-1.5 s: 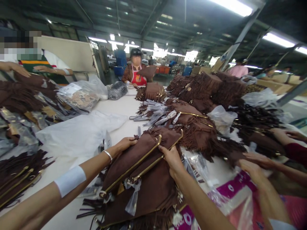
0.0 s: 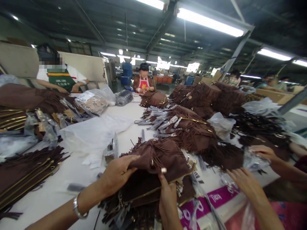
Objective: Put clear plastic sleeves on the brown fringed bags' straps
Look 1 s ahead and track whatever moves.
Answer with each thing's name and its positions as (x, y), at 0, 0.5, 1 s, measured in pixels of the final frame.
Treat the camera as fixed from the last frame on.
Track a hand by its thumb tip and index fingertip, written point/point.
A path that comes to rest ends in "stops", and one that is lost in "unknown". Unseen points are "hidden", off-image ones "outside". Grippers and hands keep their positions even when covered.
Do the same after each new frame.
stack of brown fringed bags: (154, 167) (151, 167) (150, 177)
left hand: (135, 165)/(141, 158) (173, 171)/(172, 161) (145, 163)/(151, 157)
right hand: (161, 170)/(166, 164) (167, 179)/(164, 173) (151, 173)/(155, 165)

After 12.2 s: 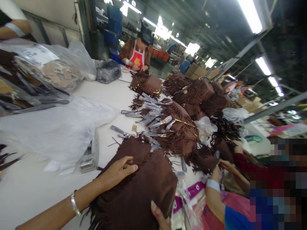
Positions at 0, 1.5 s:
stack of brown fringed bags: (139, 188) (134, 181)
left hand: (135, 168)/(135, 158) (118, 160)/(116, 161)

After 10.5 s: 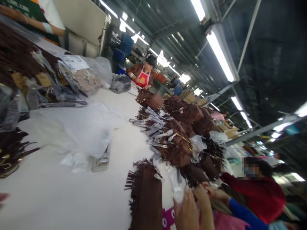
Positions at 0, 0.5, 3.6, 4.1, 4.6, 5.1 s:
brown fringed bag: (146, 198) (158, 214) (148, 198) (169, 163) stops
clear plastic bag of hang tags: hidden hidden (158, 158) (152, 157) (157, 145) (156, 142)

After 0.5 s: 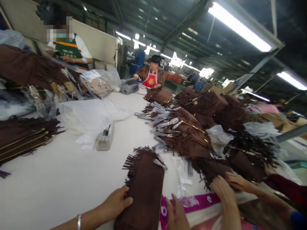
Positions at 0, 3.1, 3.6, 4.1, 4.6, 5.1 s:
brown fringed bag: (145, 188) (127, 164) (139, 126) stops
clear plastic bag of hang tags: hidden (146, 136) (143, 136) (151, 128) (153, 127) (154, 125)
left hand: (135, 199)/(133, 194) (116, 177)/(114, 178) (140, 148)/(135, 141) (143, 128)/(140, 123) (147, 134)/(144, 124) (145, 122)/(146, 117)

